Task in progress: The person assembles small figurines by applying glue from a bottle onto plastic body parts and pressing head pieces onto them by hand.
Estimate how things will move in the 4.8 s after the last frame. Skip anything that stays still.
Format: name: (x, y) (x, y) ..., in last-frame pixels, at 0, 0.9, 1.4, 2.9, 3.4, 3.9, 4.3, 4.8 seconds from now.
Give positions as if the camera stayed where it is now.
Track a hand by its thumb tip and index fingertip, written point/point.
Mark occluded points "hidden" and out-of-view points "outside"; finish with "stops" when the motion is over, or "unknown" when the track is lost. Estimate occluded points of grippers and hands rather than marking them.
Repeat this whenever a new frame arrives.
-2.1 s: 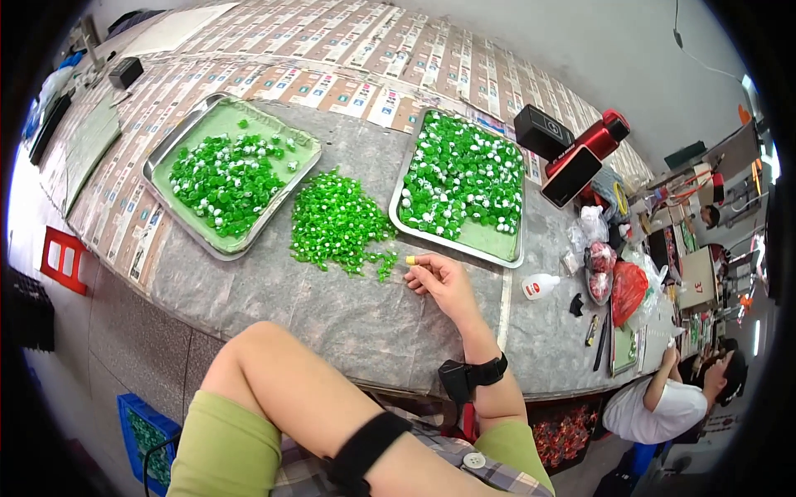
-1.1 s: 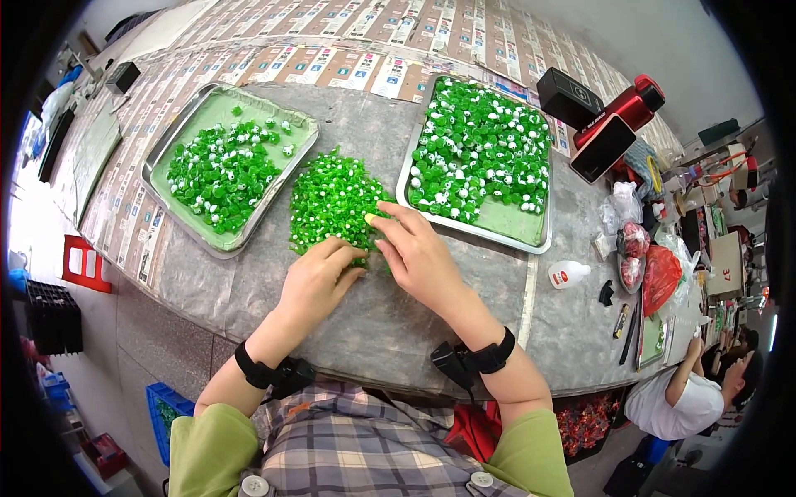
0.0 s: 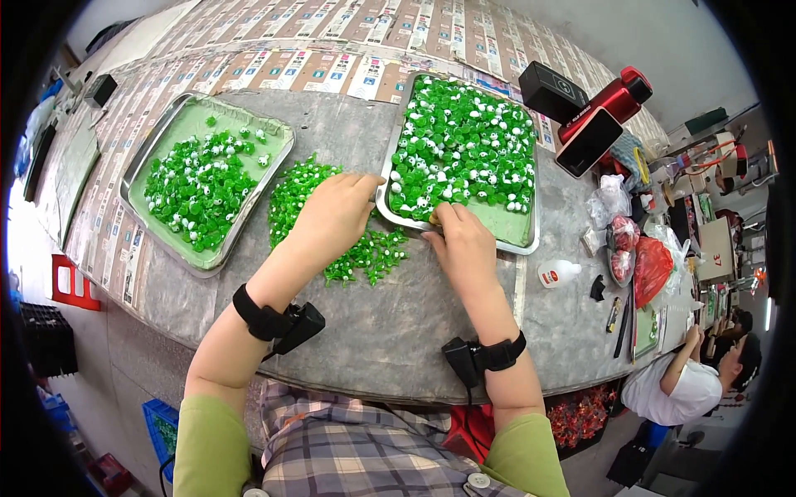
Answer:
small green figurine body: hidden hidden hidden (416, 254) (432, 253) (420, 261) (417, 263) (401, 249)
left hand: (370, 203)/(379, 181) (376, 253)/(392, 228) (377, 261)/(393, 229) (396, 237)/(405, 226) (420, 276)/(423, 245) (414, 272)/(416, 258) (409, 267)/(415, 258) (396, 253)/(402, 245)
right hand: (433, 234)/(444, 222) (424, 261)/(425, 243) (415, 272)/(411, 250) (428, 257)/(430, 248) (439, 259)/(445, 251) (434, 265)/(430, 261) (430, 270)/(435, 261) (613, 277)/(613, 274)

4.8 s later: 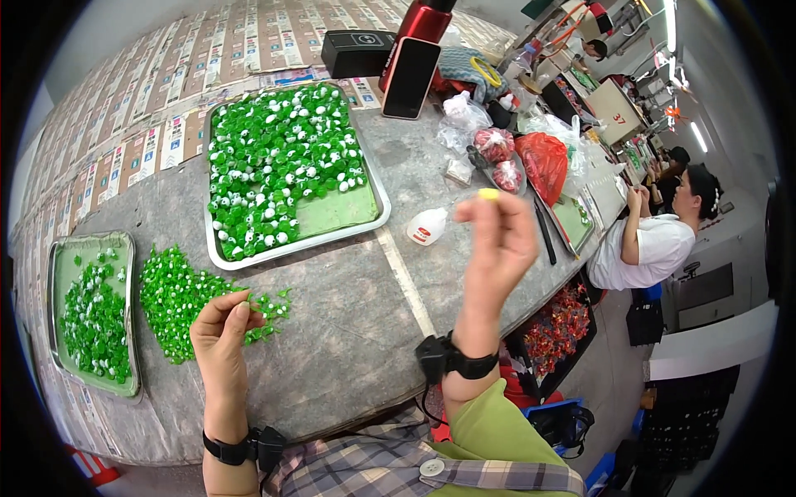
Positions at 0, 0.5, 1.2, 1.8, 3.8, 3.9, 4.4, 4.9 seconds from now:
white plastic glue bottle: (427, 226) (427, 226) (427, 226) (432, 222) (333, 304) (324, 310) (313, 312) (314, 308)
small black cloth scrap: (490, 213) (489, 211) (463, 197) (450, 201) (446, 214) stops
small green figurine body: (247, 298) (269, 297) (442, 250) (447, 246) (274, 314) stops
left hand: (244, 305)/(248, 294) (261, 299)/(264, 289) (435, 252)/(438, 244) (443, 244)/(444, 240) (260, 316)/(268, 311) unknown
right hand: (480, 208)/(480, 203) (488, 218)/(493, 213) (468, 199)/(463, 194) (454, 205)/(456, 200) (351, 333)/(381, 264) (336, 339)/(365, 276) (328, 336)/(355, 279) (331, 324)/(364, 276)

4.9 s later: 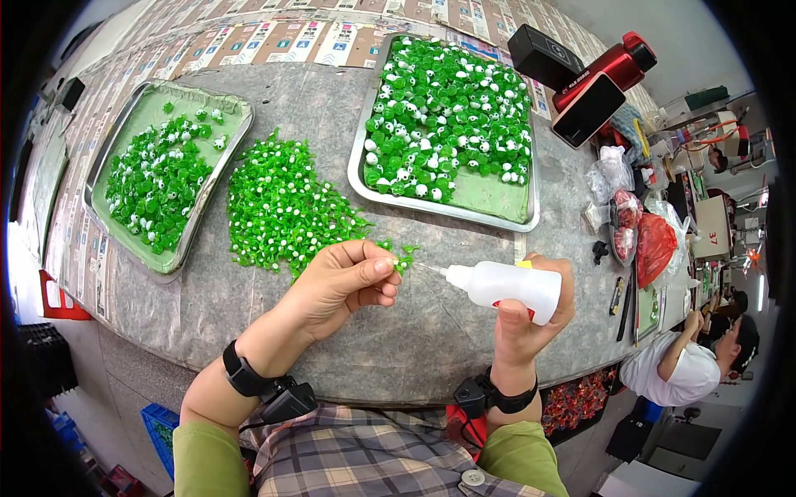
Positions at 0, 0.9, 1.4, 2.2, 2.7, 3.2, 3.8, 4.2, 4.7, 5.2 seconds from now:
white plastic glue bottle: (506, 290) (500, 289) (576, 235) (568, 251) stops
small green figurine body: (397, 265) (394, 261) (387, 256) (392, 249) (390, 253) (393, 263) (394, 264) (396, 260) (398, 263) (394, 271)
green and white panda head piece: hidden hidden hidden hidden (476, 192) (407, 257) (406, 260) (413, 259) (410, 263) (406, 271)
left hand: (382, 258)/(389, 265) (379, 258)/(383, 248) (375, 256)/(378, 248) (377, 251)/(382, 246) (376, 252)/(382, 250) (379, 259)/(387, 254) (381, 261)/(385, 254) (382, 259)/(385, 252) (384, 261)/(385, 254) (388, 275)/(388, 265)
right hand: (491, 310)/(527, 274) (486, 310)/(520, 272) (574, 241)/(588, 224) (456, 191)/(458, 183) (476, 207)/(474, 185) (421, 266)/(416, 244) (419, 268)/(413, 246) (425, 268)/(423, 242) (420, 275)/(418, 249) (417, 276)/(414, 250)

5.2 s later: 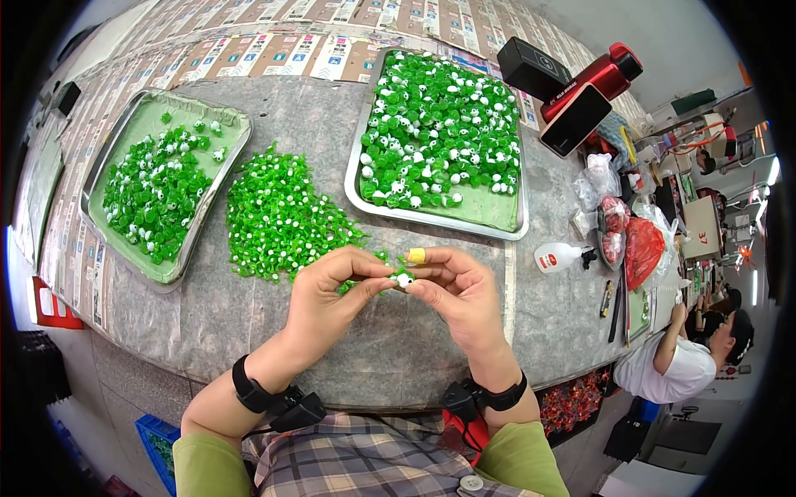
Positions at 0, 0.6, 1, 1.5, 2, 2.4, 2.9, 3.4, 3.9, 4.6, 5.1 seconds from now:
white plastic glue bottle: (555, 257) (555, 257) (555, 257) (555, 257) (555, 257) (555, 257) (555, 257) (555, 257) (555, 257) (556, 252) (532, 279)
small green figurine body: (393, 280) (398, 286) (397, 289) (394, 284) (289, 209) hidden hidden hidden hidden hidden hidden
green and white panda head piece: (404, 280) (409, 286) (408, 288) (403, 282) (293, 200) hidden hidden hidden hidden hidden hidden
left hand: (387, 284)/(386, 274) (391, 292)/(389, 280) (391, 295)/(388, 284) (389, 290)/(381, 281) (273, 219)/(283, 215) (295, 215)/(321, 210) (393, 286)/(398, 278) (389, 280)/(394, 277) (391, 281)/(397, 269) (376, 270)/(385, 261) (370, 263)/(377, 261)
right hand: (415, 284)/(411, 260) (421, 289)/(418, 268) (418, 290)/(405, 271) (414, 281)/(400, 268) (435, 254)/(429, 240) (412, 277)/(417, 266) (413, 286)/(420, 276) (411, 286)/(411, 274) (411, 286)/(415, 278) (546, 256)/(559, 240) (525, 310)/(554, 254)

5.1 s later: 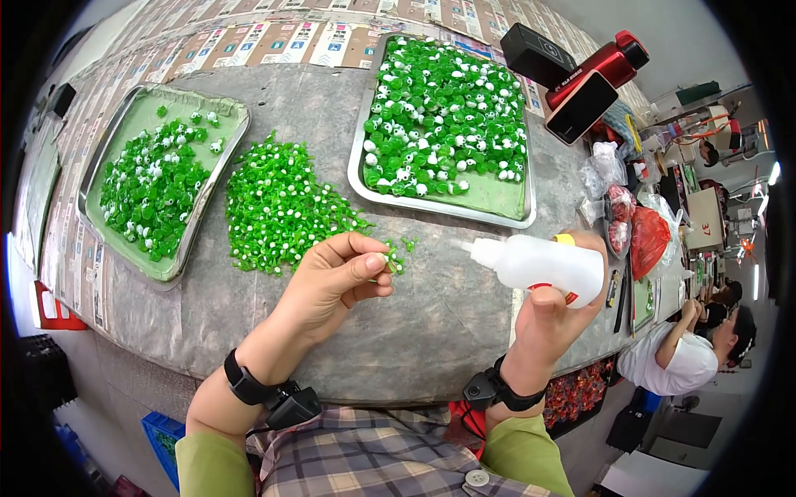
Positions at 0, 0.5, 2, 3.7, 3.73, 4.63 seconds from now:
white plastic glue bottle: (542, 268) (503, 285) (498, 280) (564, 243) stops
small green figurine body: (389, 258) (390, 263) hidden (401, 268) stops
right hand: (538, 303)/(565, 243) (465, 318)/(522, 260) (498, 303)/(523, 253) (426, 274)/(432, 248) (421, 279)/(427, 251) (417, 276)/(422, 256)

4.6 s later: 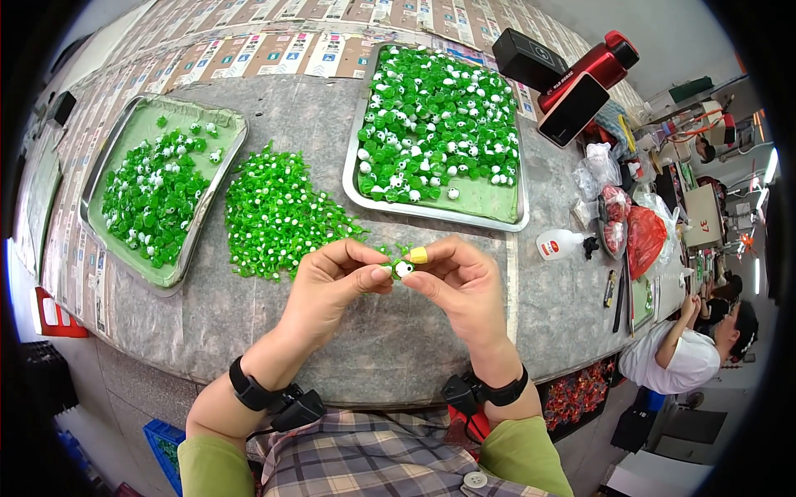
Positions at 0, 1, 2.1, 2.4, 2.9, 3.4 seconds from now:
small green figurine body: hidden hidden (391, 271) (408, 267) (381, 258) (388, 265)
left hand: (379, 267)/(380, 261) (381, 277)/(376, 268) (345, 231)/(359, 235) (389, 271)/(394, 254) (368, 256)/(382, 243) (373, 263)/(384, 251)
right hand: (411, 279)/(416, 260) (417, 271)/(404, 253) (401, 275)/(411, 261) (418, 268)/(423, 262) (617, 252)/(630, 247) (551, 237)/(560, 219)

